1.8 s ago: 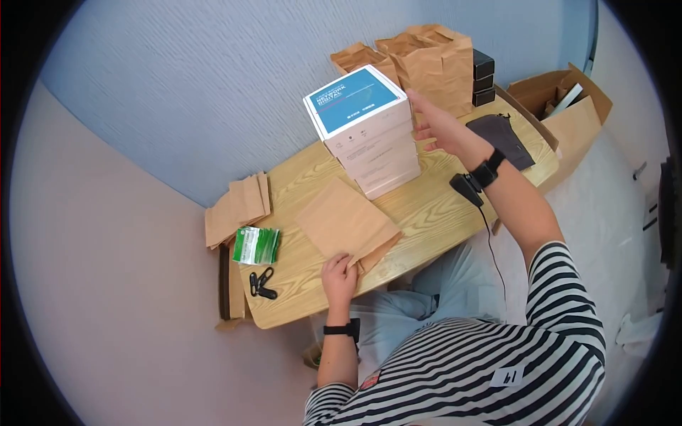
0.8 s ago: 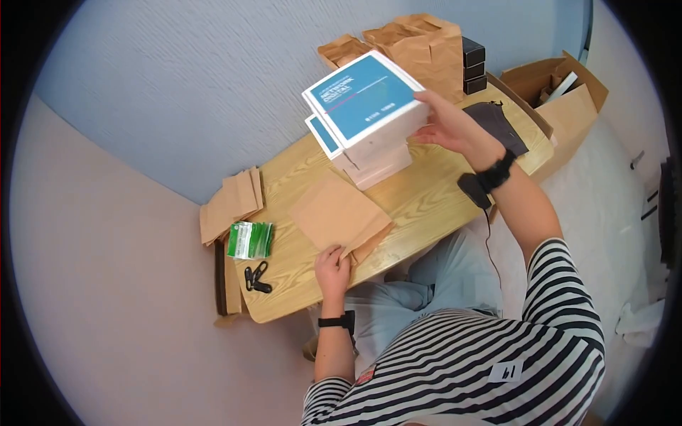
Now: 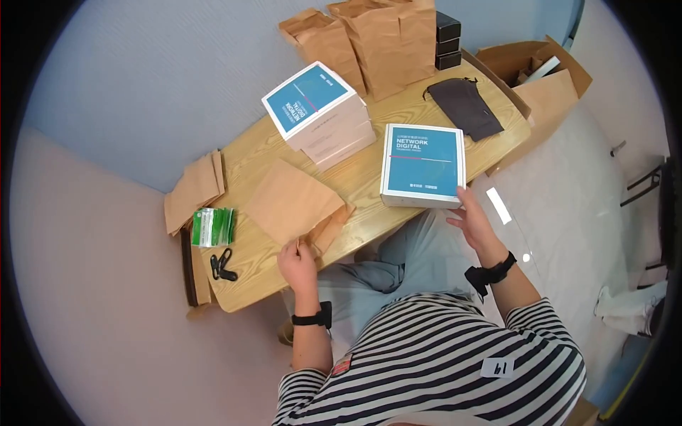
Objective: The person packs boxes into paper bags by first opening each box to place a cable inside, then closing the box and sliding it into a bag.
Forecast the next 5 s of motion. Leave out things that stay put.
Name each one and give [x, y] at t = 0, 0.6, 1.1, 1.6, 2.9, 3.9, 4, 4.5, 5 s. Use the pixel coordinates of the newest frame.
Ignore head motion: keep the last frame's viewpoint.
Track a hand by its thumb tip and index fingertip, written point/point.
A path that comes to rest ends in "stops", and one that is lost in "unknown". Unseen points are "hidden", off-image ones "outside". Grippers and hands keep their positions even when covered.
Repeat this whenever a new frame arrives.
white and teal box: [423, 163] [435, 168] [358, 234] [344, 197] [330, 220] [337, 225] [339, 224] [322, 214] hidden
white and teal box: [420, 201] [420, 169] stops
brown paper bag: [297, 204] [291, 210] [276, 207] [262, 224] [280, 220] [280, 217] [280, 216] [264, 217] [310, 214]
left hand: [303, 243]/[301, 240] [304, 231]/[303, 236] [290, 236]/[288, 229] [290, 245]/[290, 232] [308, 233]/[305, 221] [313, 233]/[311, 220] [316, 234]/[314, 222] [294, 231]/[294, 219] [347, 278]/[341, 257]
right hand: [460, 188]/[451, 184] [477, 180]/[465, 184] [401, 223]/[389, 231] [382, 217]/[377, 204] [340, 243]/[353, 210] [339, 229]/[340, 242] [336, 231]/[338, 243] [321, 236]/[323, 240] [326, 245]/[317, 226]

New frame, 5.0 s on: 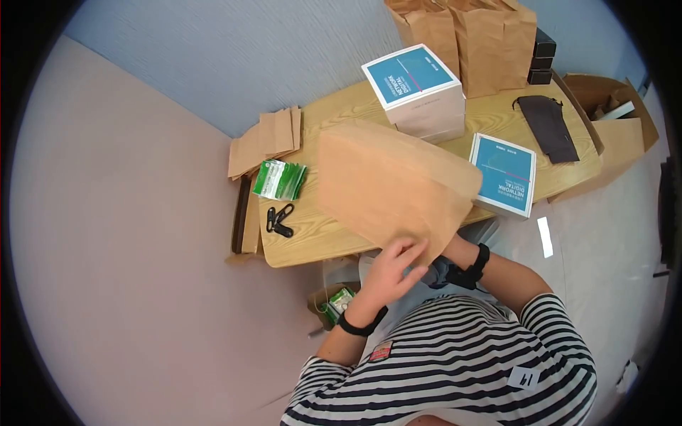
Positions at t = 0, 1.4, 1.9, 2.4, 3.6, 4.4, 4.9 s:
white and teal box: [503, 175] [503, 175] [508, 178] [518, 198] [447, 220] hidden hidden
left hand: [418, 260]/[417, 239] [452, 244]/[452, 221] [453, 254]/[470, 244] [443, 236]/[452, 233] [432, 236]/[442, 227] [309, 227]/[321, 210] [320, 225]/[326, 213]
right hand: [399, 224]/[395, 203] [494, 232]/[484, 240] [525, 205]/[530, 193] [548, 215]/[540, 203] [443, 235]/[448, 203] [454, 226]/[453, 231] [446, 231]/[439, 238]

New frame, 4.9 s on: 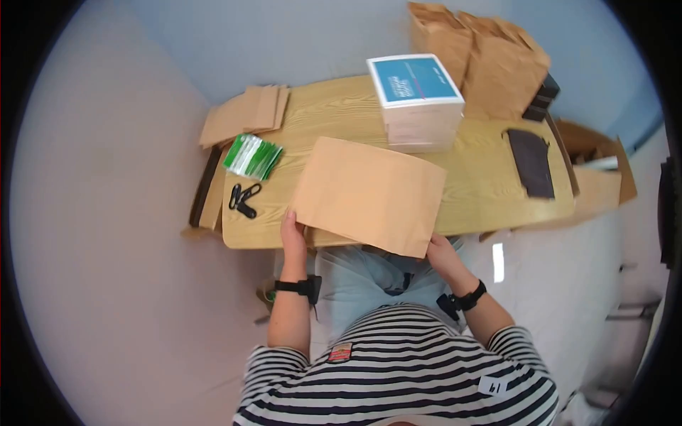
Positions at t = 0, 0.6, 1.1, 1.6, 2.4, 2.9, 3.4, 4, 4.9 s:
white and teal box: hidden [318, 139] [304, 149] [307, 141] [318, 75] [313, 71] [307, 66] [307, 66] hidden
white and teal box: hidden [327, 146] [322, 151] [325, 143] [329, 73] [328, 67] [327, 62] [327, 62] hidden
brown paper bag: [369, 196] [333, 158] [312, 160] [309, 150] [317, 96] [316, 87] stops
brown paper bag: hidden hidden hidden hidden hidden [225, 117] [227, 115] [215, 96] [338, 272]
left hand: [288, 211]/[296, 200] [294, 215]/[292, 201] [329, 236]/[275, 222] [347, 213]/[289, 208] [347, 144]/[294, 142] [325, 131]/[284, 125] [244, 124]/[237, 128] [198, 117]/[201, 116] [264, 222]/[270, 226]
right hand: [416, 239]/[407, 245] [381, 179]/[361, 177] [399, 208]/[400, 203] [395, 213]/[398, 207] [396, 214]/[398, 207] [395, 214]/[398, 207] [394, 212]/[396, 206] [394, 214]/[397, 207] [399, 254]/[390, 249]

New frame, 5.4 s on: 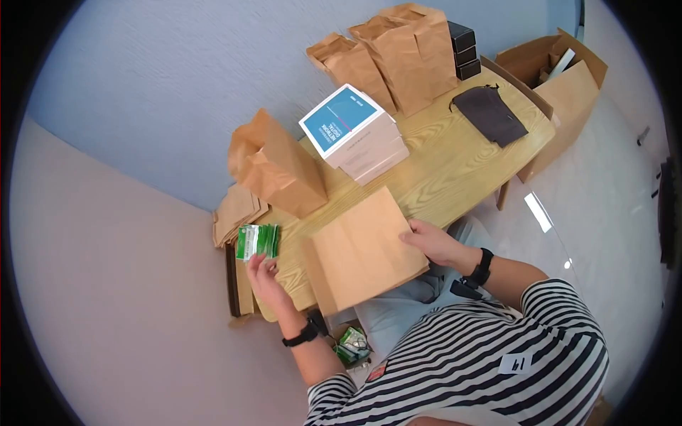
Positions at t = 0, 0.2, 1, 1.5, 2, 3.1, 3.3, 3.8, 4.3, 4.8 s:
white and teal box: [342, 121] [342, 121] [342, 121] [346, 119] [379, 104] [387, 239] [384, 227] [373, 221] [379, 219] [383, 224]
white and teal box: [370, 150] [370, 150] [370, 150] [378, 147] [385, 142] [383, 114] stops
stack of white and teal boxes: [379, 165] [379, 165] [379, 165] [389, 159] stops
brown paper bag: [362, 250] [364, 236] [316, 240] [313, 242] hidden [307, 243] [317, 243] [319, 235] [330, 235] [331, 234]
left hand: [262, 267]/[258, 256] [306, 279]/[297, 272] [360, 253]/[349, 242] [358, 254]/[347, 244] unknown
right hand: [398, 236]/[394, 237] [380, 236]/[373, 233] [354, 209]/[354, 205] [362, 207]/[365, 191] [422, 126]/[421, 137] [436, 233]/[431, 239] [433, 226]/[430, 234] [411, 244]/[413, 235] [396, 238]/[407, 230] [400, 130]/[413, 136]

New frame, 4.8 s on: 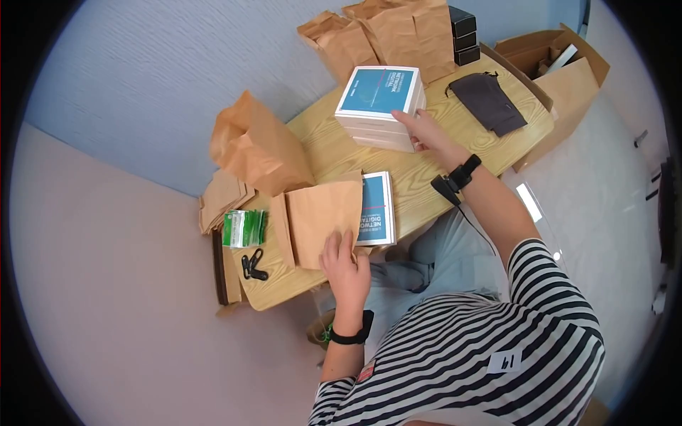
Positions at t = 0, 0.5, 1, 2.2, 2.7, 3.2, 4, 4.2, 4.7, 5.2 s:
white and teal box: [375, 209] [375, 209] [375, 209] hidden hidden [371, 180] [388, 159] [359, 143] [303, 207] [316, 213]
white and teal box: [378, 93] [414, 154] [395, 201] [374, 215] [382, 221] [383, 218] [384, 156] [353, 155] [300, 231] [308, 238]
brown paper bag: [319, 223] [318, 222] [313, 218] [317, 224] [323, 226] [319, 224] [335, 188] [331, 191] [314, 230] [321, 232]
left hand: [361, 253]/[347, 232] [354, 237]/[346, 224] [343, 227]/[341, 217] [293, 276]/[291, 272] [300, 262]/[294, 255] [306, 267]/[316, 244] [343, 245]/[361, 230] [352, 253]/[366, 246] [327, 240]/[305, 229] [317, 244]/[332, 257]
right hand: [394, 113]/[408, 120] [462, 159]/[450, 167] [435, 203]/[427, 207] [384, 231]/[389, 219] [388, 244]/[385, 234] [386, 254]/[382, 224] [394, 212]/[398, 153] [399, 198]/[395, 131] [338, 231]/[337, 181] [364, 220]/[371, 210]

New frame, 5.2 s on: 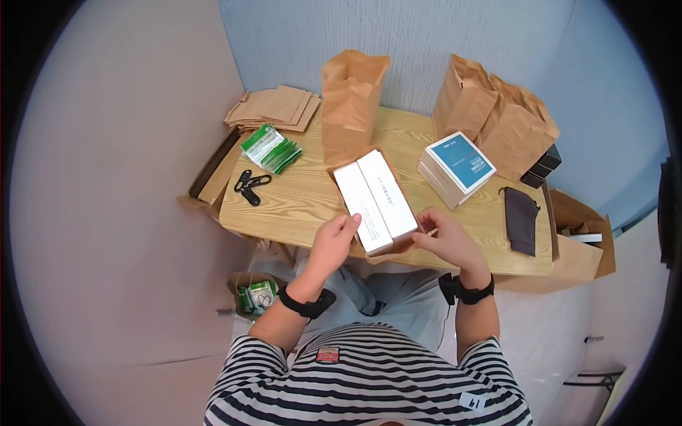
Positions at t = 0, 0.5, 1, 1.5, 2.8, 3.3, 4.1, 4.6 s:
white and teal box: [387, 193] [433, 150] [426, 168] [419, 170] hidden hidden hidden [406, 91]
white and teal box: [362, 206] [406, 146] [402, 167] [396, 169] hidden hidden hidden [393, 91]
brown paper bag: [375, 210] [412, 192] [416, 188] [414, 182] [401, 114] [397, 111] stops
left hand: [358, 215]/[355, 235] [381, 144]/[379, 162] [398, 126]/[387, 148] [375, 237]/[372, 218] [340, 218]/[333, 204] [341, 218]/[335, 204] [303, 183]/[298, 179] [264, 118]/[256, 125]
right hand: [415, 228]/[420, 225] [459, 172]/[457, 180] [476, 157]/[470, 168] [411, 240]/[413, 227] [403, 158]/[406, 159] [396, 160]/[405, 151] [408, 223]/[408, 226] [405, 222]/[407, 227]

